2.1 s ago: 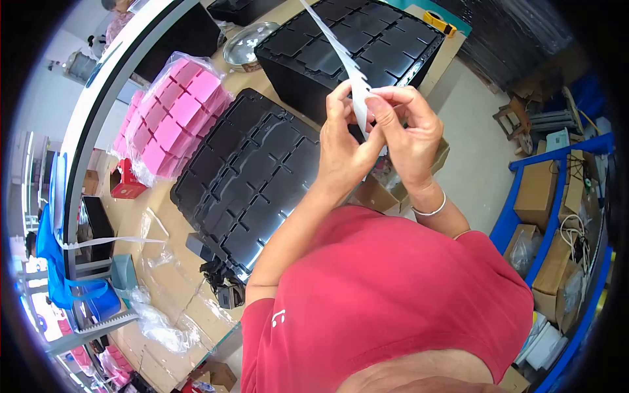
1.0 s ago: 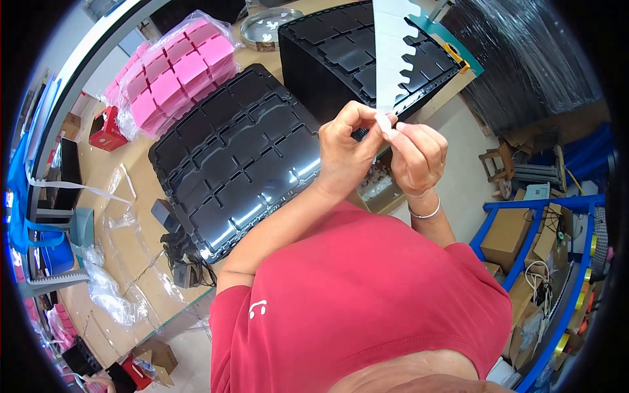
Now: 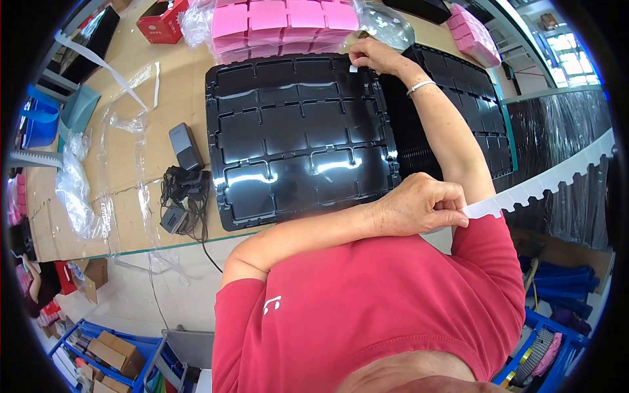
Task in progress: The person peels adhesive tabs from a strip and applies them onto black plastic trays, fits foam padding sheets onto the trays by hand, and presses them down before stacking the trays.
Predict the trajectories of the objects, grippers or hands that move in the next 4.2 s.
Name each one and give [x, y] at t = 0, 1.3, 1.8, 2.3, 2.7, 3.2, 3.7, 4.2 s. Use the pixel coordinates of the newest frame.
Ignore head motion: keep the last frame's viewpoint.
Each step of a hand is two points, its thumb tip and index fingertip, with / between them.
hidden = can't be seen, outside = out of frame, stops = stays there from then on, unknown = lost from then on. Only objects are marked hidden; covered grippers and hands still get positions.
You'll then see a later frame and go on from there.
white adhesive tab strip: [545, 182] [556, 133] [534, 115] [509, 139] [479, 126] [487, 143] [533, 186] [525, 153]
small white adhesive tab: [353, 69] [348, 71] [372, 79] hidden hidden hidden hidden hidden
small white adhesive tab: hidden hidden hidden hidden hidden [475, 175] [436, 68] [245, 75]
left hand: [463, 224]/[455, 218] [446, 195]/[441, 195] [435, 177]/[431, 177] [454, 182]/[447, 179] [444, 173]/[437, 170] [453, 186]/[444, 183] [440, 239]/[435, 232] [422, 200]/[415, 196]
right hand: [353, 64]/[358, 61] [346, 70]/[346, 64] [378, 72]/[380, 72] [451, 214]/[453, 205] [470, 177]/[474, 172] [472, 180]/[483, 180] [450, 77]/[442, 71] [245, 68]/[249, 63]

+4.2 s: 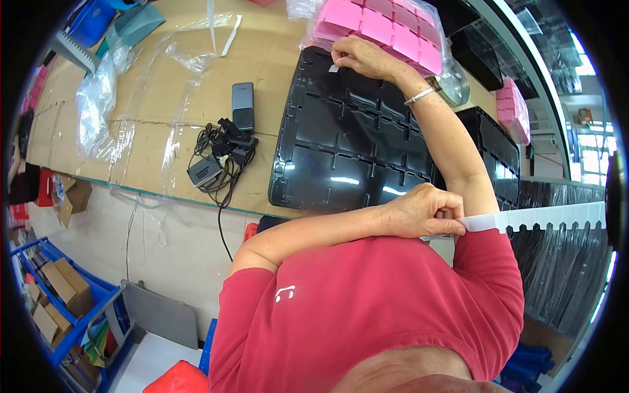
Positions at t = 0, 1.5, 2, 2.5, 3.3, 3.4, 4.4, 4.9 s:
white adhesive tab strip: [541, 217] [539, 217] [528, 202] [504, 216] [506, 325] [506, 326] [520, 284] [517, 286]
small white adhesive tab: [334, 68] [327, 67] [455, 230] hidden hidden hidden hidden hidden
small white adhesive tab: hidden hidden hidden hidden [453, 228] [442, 225] [411, 205] [436, 211]
left hand: [460, 231]/[453, 227] [450, 222]/[441, 219] [458, 214]/[454, 211] [473, 240]/[466, 237] [459, 324]/[456, 315] [458, 327]/[456, 316] [466, 296]/[458, 287] [467, 293]/[459, 285]
right hand: [337, 62]/[341, 59] [331, 60]/[333, 59] [463, 230]/[464, 230] [490, 247]/[497, 243] [466, 236]/[465, 234] [454, 229]/[453, 227] [419, 219]/[420, 215] [442, 210]/[442, 209]

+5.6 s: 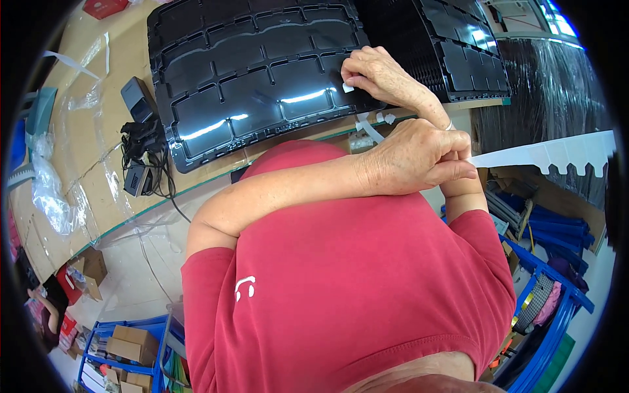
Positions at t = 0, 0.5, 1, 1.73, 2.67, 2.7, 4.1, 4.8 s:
white adhesive tab strip: [545, 155] [545, 148] [547, 149] [549, 151] [495, 59] [499, 60] [556, 73] [553, 74]
small white adhesive tab: [348, 87] [362, 81] [349, 92] [350, 91] hidden hidden hidden hidden
small white adhesive tab: hidden hidden hidden hidden [504, 90] [501, 92] [212, 125] [208, 125]
left hand: [470, 175]/[456, 165] [473, 171]/[454, 159] [473, 163]/[454, 155] [474, 172]/[455, 162] [442, 113]/[428, 109] [444, 115]/[429, 111] [423, 122]/[410, 117] [422, 122]/[410, 117]
right hand: [349, 79]/[352, 78] [368, 79]/[371, 78] [350, 86]/[353, 83] [346, 83]/[350, 80] [498, 94]/[504, 90] [497, 93]/[505, 94] [204, 121]/[207, 111] [203, 121]/[203, 111]

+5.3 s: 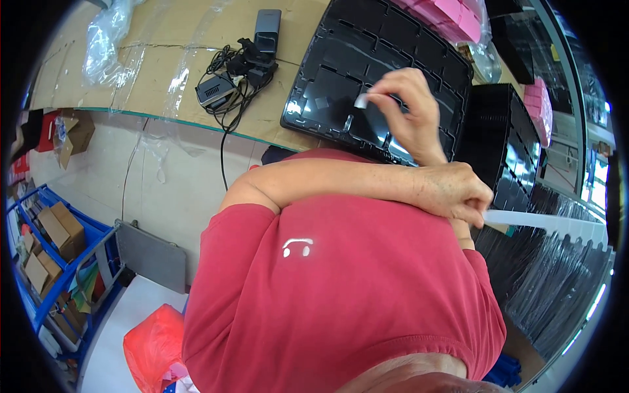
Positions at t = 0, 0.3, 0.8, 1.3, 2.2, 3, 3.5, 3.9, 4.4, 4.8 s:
white adhesive tab strip: [550, 223] [551, 230] [568, 177] [562, 151] stops
pink foam padding sheet: [447, 10] [447, 10] [447, 10] outside outside outside [423, 71] [415, 72] [413, 78] [409, 68]
left hand: [477, 230]/[470, 218] [479, 235]/[477, 223] [460, 170]/[470, 161] outside outside outside [344, 87]/[363, 80] [340, 93]/[356, 88] [348, 111]/[360, 110] [342, 98]/[358, 94]
right hand: [368, 101]/[373, 97] [451, 193]/[456, 185] [479, 136]/[483, 128] [434, 18]/[442, 1] [434, 18]/[443, 7] [480, 29]/[482, 20] [439, 151]/[442, 136] [436, 138]/[439, 124] [443, 137]/[444, 124] [441, 138]/[442, 124]

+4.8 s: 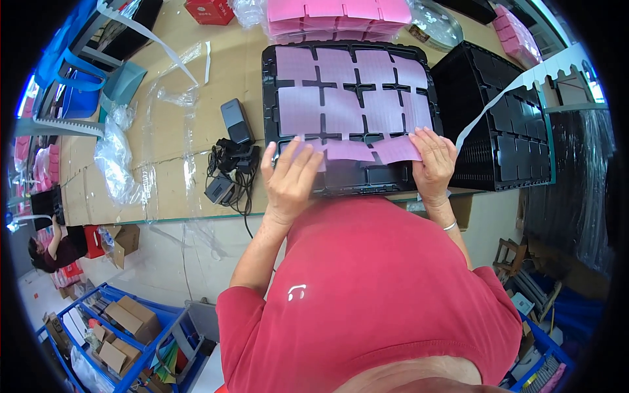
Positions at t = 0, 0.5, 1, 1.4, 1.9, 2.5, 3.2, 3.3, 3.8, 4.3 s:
pink foam padding sheet: [349, 106] [348, 108] [353, 101] [346, 98] [358, 96] [354, 109] [358, 120] [356, 119] stops
left hand: [309, 164]/[319, 155] [309, 159]/[314, 150] [312, 153]/[319, 144] [298, 145]/[307, 135] [304, 148]/[313, 138] [302, 157]/[312, 146] [338, 203]/[315, 155] [339, 203]/[318, 157] [329, 201]/[293, 154] [330, 199]/[292, 145]
right hand: [421, 145]/[413, 133] [417, 143]/[412, 131] [416, 138]/[412, 127] [383, 132]/[374, 124] [415, 135]/[411, 121] [428, 153]/[425, 140] [414, 184]/[421, 153] [404, 188]/[411, 157] [410, 191]/[428, 158] [396, 170]/[420, 133]

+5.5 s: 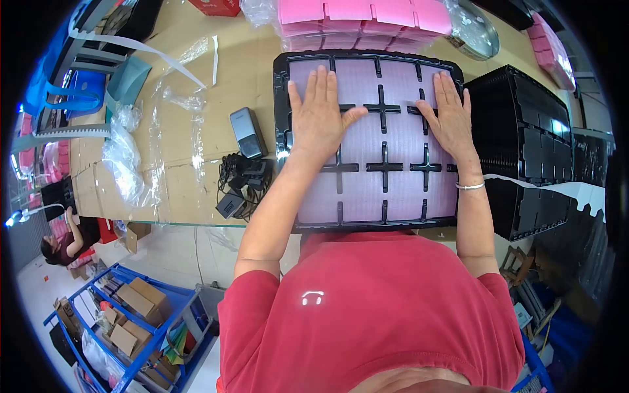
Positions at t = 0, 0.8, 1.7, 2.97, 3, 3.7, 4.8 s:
black plastic tray: [371, 138] [371, 138] [371, 138] [380, 138] [384, 138] [573, 279] hidden
pink foam padding sheet: [371, 138] [373, 137] [374, 141] [385, 146] [389, 146] [576, 278] hidden
left hand: [362, 110]/[327, 71] [338, 89]/[300, 60] [330, 181]/[325, 144] [262, 177]/[255, 154] [260, 178]/[254, 155] [180, 164]/[188, 141] [254, 159]/[252, 141]

